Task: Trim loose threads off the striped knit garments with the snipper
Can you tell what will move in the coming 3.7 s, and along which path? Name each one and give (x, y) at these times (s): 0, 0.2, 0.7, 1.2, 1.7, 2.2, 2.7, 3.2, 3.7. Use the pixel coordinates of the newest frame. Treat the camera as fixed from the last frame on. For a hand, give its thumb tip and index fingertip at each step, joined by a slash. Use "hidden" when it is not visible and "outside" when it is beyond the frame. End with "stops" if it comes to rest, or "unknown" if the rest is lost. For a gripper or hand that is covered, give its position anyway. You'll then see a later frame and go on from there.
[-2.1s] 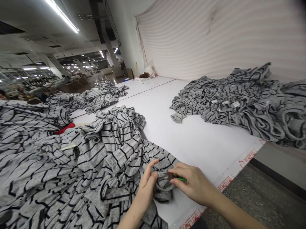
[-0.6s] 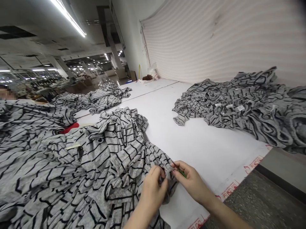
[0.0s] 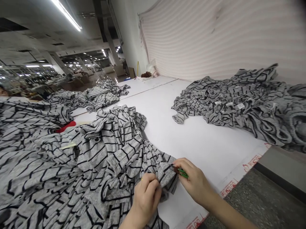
green-handled thread snipper: (181, 172) (182, 167) (173, 176) (182, 174) (177, 174) (179, 171) (166, 177) (176, 162) (162, 181)
grey striped knit garment: (159, 170) (159, 169) (158, 172) (150, 172) (157, 170) (160, 177) (156, 181) (160, 179) (151, 192)
left hand: (156, 186)/(159, 188) (157, 179)/(157, 177) (156, 171)/(159, 167) (145, 165)/(141, 164) (164, 187)/(162, 183) (157, 182)/(162, 183) (155, 177)/(157, 183) (174, 198)/(174, 195) (146, 177)/(149, 176)
right hand: (183, 173)/(175, 171) (179, 166)/(176, 166) (171, 178)/(166, 176) (175, 183)/(171, 174) (172, 176)/(172, 178) (178, 173)/(172, 171) (167, 179)/(161, 177) (166, 164)/(165, 161) (161, 183)/(154, 178)

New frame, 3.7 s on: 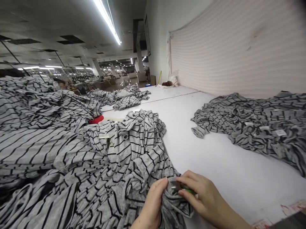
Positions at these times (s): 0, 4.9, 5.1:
green-handled thread snipper: (183, 187) (201, 180) (215, 175)
grey striped knit garment: (170, 194) (164, 197) (166, 202)
left hand: (166, 179)/(168, 179) outside/(187, 227) (150, 216)/(157, 215)
right hand: (181, 188)/(174, 182) (192, 178)/(185, 168) (205, 174)/(199, 169)

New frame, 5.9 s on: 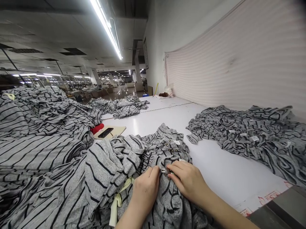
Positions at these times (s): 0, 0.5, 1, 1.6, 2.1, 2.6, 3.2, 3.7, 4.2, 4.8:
green-handled thread snipper: (169, 171) (169, 170) (174, 173) (170, 174) (183, 171) (174, 177) (164, 177) (163, 176) (171, 177) (166, 180)
grey striped knit garment: (166, 192) (168, 193) (169, 196) (169, 197) (174, 192) (165, 198) (161, 203) (161, 204) (162, 202) (158, 202)
left hand: (156, 172)/(159, 171) (158, 171)/(160, 171) (158, 176)/(161, 175) (160, 178)/(161, 178) (172, 194)/(169, 184) (159, 179)/(158, 180) (153, 182)/(151, 178) (156, 183)/(156, 181) (155, 181)/(154, 175) (149, 182)/(145, 178)
right hand: (171, 173)/(166, 168) (172, 172)/(167, 169) (177, 175)/(172, 171) (174, 175)/(169, 175) (178, 171)/(174, 168) (173, 179)/(167, 174) (166, 180)/(160, 177) (166, 179)/(160, 176) (170, 178)/(164, 174) (165, 180)/(160, 176)

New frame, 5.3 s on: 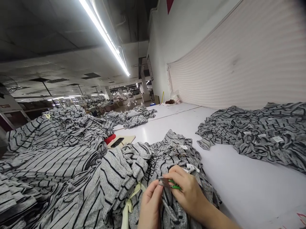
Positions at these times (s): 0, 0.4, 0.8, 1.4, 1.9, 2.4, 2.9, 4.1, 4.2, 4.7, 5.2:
green-handled thread snipper: (170, 184) (184, 175) (174, 191) (178, 186) (177, 183) (175, 184) (168, 181) (175, 176) (178, 177) (187, 191) (196, 186)
grey striped knit garment: (169, 205) (170, 203) (171, 208) (170, 207) (170, 208) (165, 204) (165, 204) (166, 201) (168, 204) (175, 214) (181, 199)
left hand: (163, 184)/(164, 185) (163, 182)/(164, 188) (167, 186)/(168, 193) (160, 184)/(162, 185) (163, 185)/(164, 187) (150, 183)/(147, 181) (151, 188)/(150, 182) (151, 183)/(154, 177) (156, 187)/(157, 184) (163, 200)/(162, 205) (179, 173)/(178, 160)
right hand: (173, 181)/(165, 180) (176, 174)/(175, 181) (176, 186)/(169, 187) (176, 186)/(170, 178) (171, 184)/(166, 177) (170, 184)/(169, 180) (170, 182)/(164, 176) (171, 176)/(166, 172) (170, 178)/(167, 171) (179, 185)/(176, 188) (189, 184)/(188, 185)

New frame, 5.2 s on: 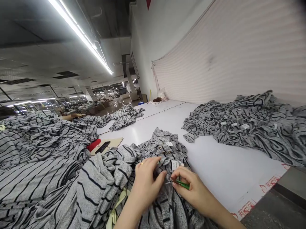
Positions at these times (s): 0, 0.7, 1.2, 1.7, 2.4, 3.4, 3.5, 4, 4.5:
green-handled thread snipper: (180, 183) (170, 166) (166, 164) (166, 168) (175, 184) (176, 175) (170, 173) (169, 172) (179, 171)
grey striped knit garment: (166, 200) (163, 189) (161, 188) (161, 189) (167, 204) (166, 198) (166, 198) (166, 198) (172, 201)
left hand: (163, 173)/(162, 160) (159, 161)/(159, 168) (159, 163)/(160, 169) (159, 163)/(161, 169) (152, 184)/(158, 190) (156, 169)/(159, 170) (156, 169)/(159, 171) (157, 172)/(161, 170) (158, 196)/(162, 200)
right hand: (174, 182)/(173, 184) (170, 168)/(165, 161) (168, 167)/(162, 163) (167, 168)/(162, 164) (168, 185)/(165, 178) (175, 174)/(170, 170) (173, 174)/(169, 171) (172, 174)/(169, 175) (175, 173)/(172, 171)

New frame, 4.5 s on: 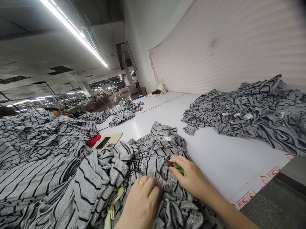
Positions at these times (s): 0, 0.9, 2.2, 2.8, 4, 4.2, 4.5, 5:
green-handled thread snipper: (176, 167) (177, 178) (175, 183) (175, 181) (163, 188) (159, 186) (160, 185) (163, 195)
grey striped knit garment: (170, 197) (175, 202) (169, 209) (179, 218) (154, 219) (153, 218) (153, 218) (154, 221)
left hand: (155, 193)/(159, 197) (164, 188)/(166, 190) (162, 193)/(167, 193) (167, 197)/(165, 197) (138, 197)/(139, 201) (140, 198)/(143, 198) (143, 200)/(145, 198) (140, 202)/(148, 194)
right hand: (172, 169)/(169, 166) (169, 178)/(170, 177) (168, 186)/(164, 179) (167, 184)/(171, 183) (158, 190)/(154, 184) (155, 186)/(150, 183) (156, 184)/(151, 182) (157, 198)/(151, 192)

